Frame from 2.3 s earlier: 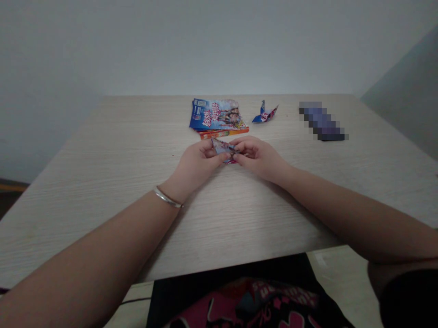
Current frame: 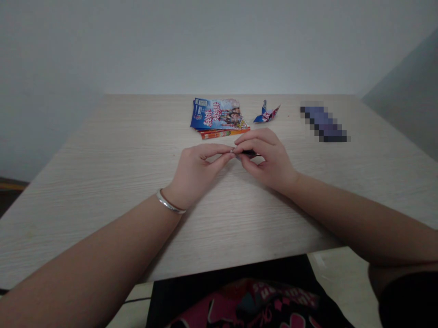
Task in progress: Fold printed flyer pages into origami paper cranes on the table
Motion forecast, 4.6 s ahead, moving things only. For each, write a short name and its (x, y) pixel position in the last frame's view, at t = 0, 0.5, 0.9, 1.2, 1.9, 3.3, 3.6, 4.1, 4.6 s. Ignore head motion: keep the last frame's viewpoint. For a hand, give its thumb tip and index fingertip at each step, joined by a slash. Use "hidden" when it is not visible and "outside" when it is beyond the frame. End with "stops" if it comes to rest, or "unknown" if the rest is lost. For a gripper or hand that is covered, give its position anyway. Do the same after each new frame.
left hand: (233, 155)/(235, 154) (235, 157)/(237, 157) (235, 158)/(238, 159) (236, 160)/(236, 161) (226, 150)/(225, 150) (230, 165)/(233, 161) (240, 184)/(242, 161) (240, 183)/(246, 160) (242, 179)/(245, 160)
right hand: (242, 154)/(234, 155) (244, 156)/(233, 158) (241, 155)/(237, 159) (241, 157)/(240, 161) (236, 156)/(241, 153) (239, 161)/(238, 144) (242, 160)/(241, 145) (245, 152)/(244, 134) (245, 145)/(241, 134)

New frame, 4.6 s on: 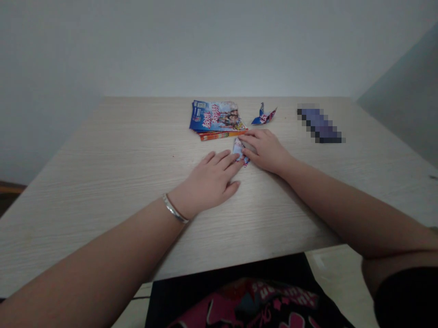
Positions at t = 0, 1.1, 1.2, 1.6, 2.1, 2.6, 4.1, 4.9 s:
partly folded blue printed flyer: (240, 151) (234, 164) (234, 164) (234, 165) (233, 163) (233, 155) (233, 162) (233, 166)
left hand: (239, 181)/(243, 163) (223, 167)/(226, 161) (223, 167)/(226, 164) (226, 169)/(227, 164) (225, 160)/(224, 164) (232, 170)/(223, 137) (231, 168)/(227, 160) (224, 169)/(230, 168)
right hand: (242, 148)/(239, 138) (240, 165)/(233, 155) (238, 171)/(232, 158) (240, 168)/(232, 166) (238, 163)/(238, 163) (239, 156)/(241, 155) (237, 163)/(232, 152) (241, 168)/(236, 169)

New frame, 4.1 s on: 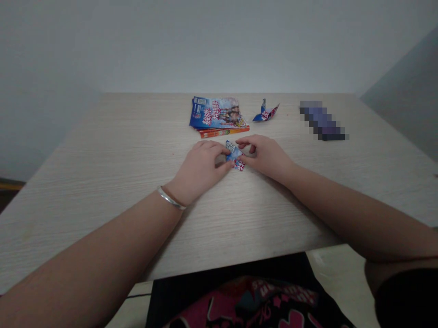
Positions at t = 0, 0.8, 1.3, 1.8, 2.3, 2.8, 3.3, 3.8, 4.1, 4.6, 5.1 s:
partly folded blue printed flyer: (235, 157) (235, 161) (238, 163) (234, 162) (231, 163) (235, 161) (238, 144) (238, 144) (236, 145) (232, 161) (236, 163)
left hand: (233, 163)/(229, 154) (226, 164)/(232, 163) (233, 178)/(238, 167) (230, 173)/(227, 169) (226, 165)/(224, 166) (224, 170)/(225, 167) (234, 160)/(235, 155) (233, 145)/(231, 153) (228, 143)/(226, 147) (225, 160)/(229, 159) (228, 167)/(228, 164)
right hand: (240, 158)/(234, 147) (243, 163)/(239, 164) (252, 166)/(236, 169) (257, 159)/(247, 164) (246, 166)/(233, 167) (252, 163)/(238, 163) (250, 149)/(244, 152) (241, 148)/(238, 147) (240, 150)/(243, 146) (242, 164)/(231, 156) (244, 167)/(237, 162)

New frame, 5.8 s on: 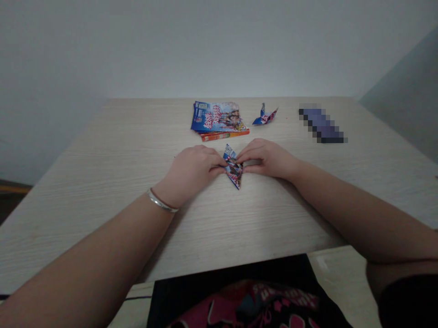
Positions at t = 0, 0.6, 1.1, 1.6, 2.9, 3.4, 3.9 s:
left hand: (222, 169)/(223, 168) (228, 171)/(225, 169) (220, 160)/(217, 160) (225, 165)/(221, 167) (223, 163)/(225, 150) (220, 161)/(226, 154) (215, 162)/(220, 162)
right hand: (240, 173)/(234, 167) (241, 169)/(237, 169) (236, 162)/(236, 162) (232, 161)/(232, 159) (230, 162)/(228, 156) (233, 162)/(235, 156) (247, 159)/(244, 158)

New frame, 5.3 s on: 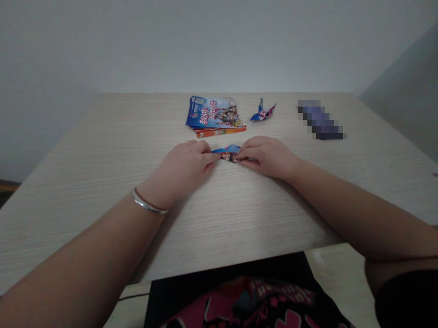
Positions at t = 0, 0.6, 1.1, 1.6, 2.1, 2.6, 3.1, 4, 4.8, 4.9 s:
partly folded blue printed flyer: (228, 153) (226, 156) (225, 162) (225, 164) (225, 163) (226, 163) (226, 162) (228, 162) stops
left hand: (215, 161)/(215, 162) (219, 166)/(216, 167) (221, 168)/(218, 171) (219, 164)/(215, 171) (218, 167)/(218, 170) (218, 165)/(218, 167) (218, 163)/(219, 165) (216, 163)/(215, 158) (217, 162)/(218, 161) (219, 162)/(218, 160)
right hand: (238, 162)/(233, 162) (231, 164)/(227, 165) (230, 165)/(227, 170) (229, 164)/(231, 166) (228, 165)/(228, 166) (229, 164)/(230, 166) (230, 164)/(231, 165) (236, 166)/(239, 161) (238, 162)/(235, 165) (238, 164)/(234, 166)

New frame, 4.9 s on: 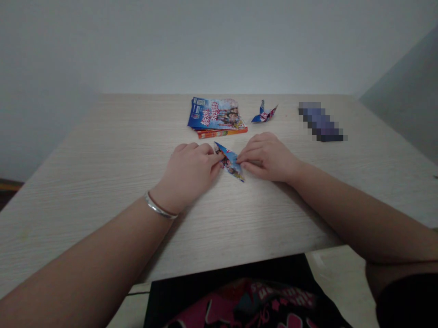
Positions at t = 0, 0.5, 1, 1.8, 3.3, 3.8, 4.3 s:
left hand: (221, 164)/(221, 161) (221, 165)/(223, 163) (225, 169)/(228, 167) (226, 170)/(227, 172) (223, 166)/(221, 170) (221, 165)/(222, 169) (220, 166)/(217, 159)
right hand: (240, 166)/(236, 168) (236, 167)/(229, 167) (232, 173)/(231, 170) (232, 170)/(233, 169) (233, 164)/(235, 164) (232, 165)/(237, 164) (236, 166)/(243, 162)

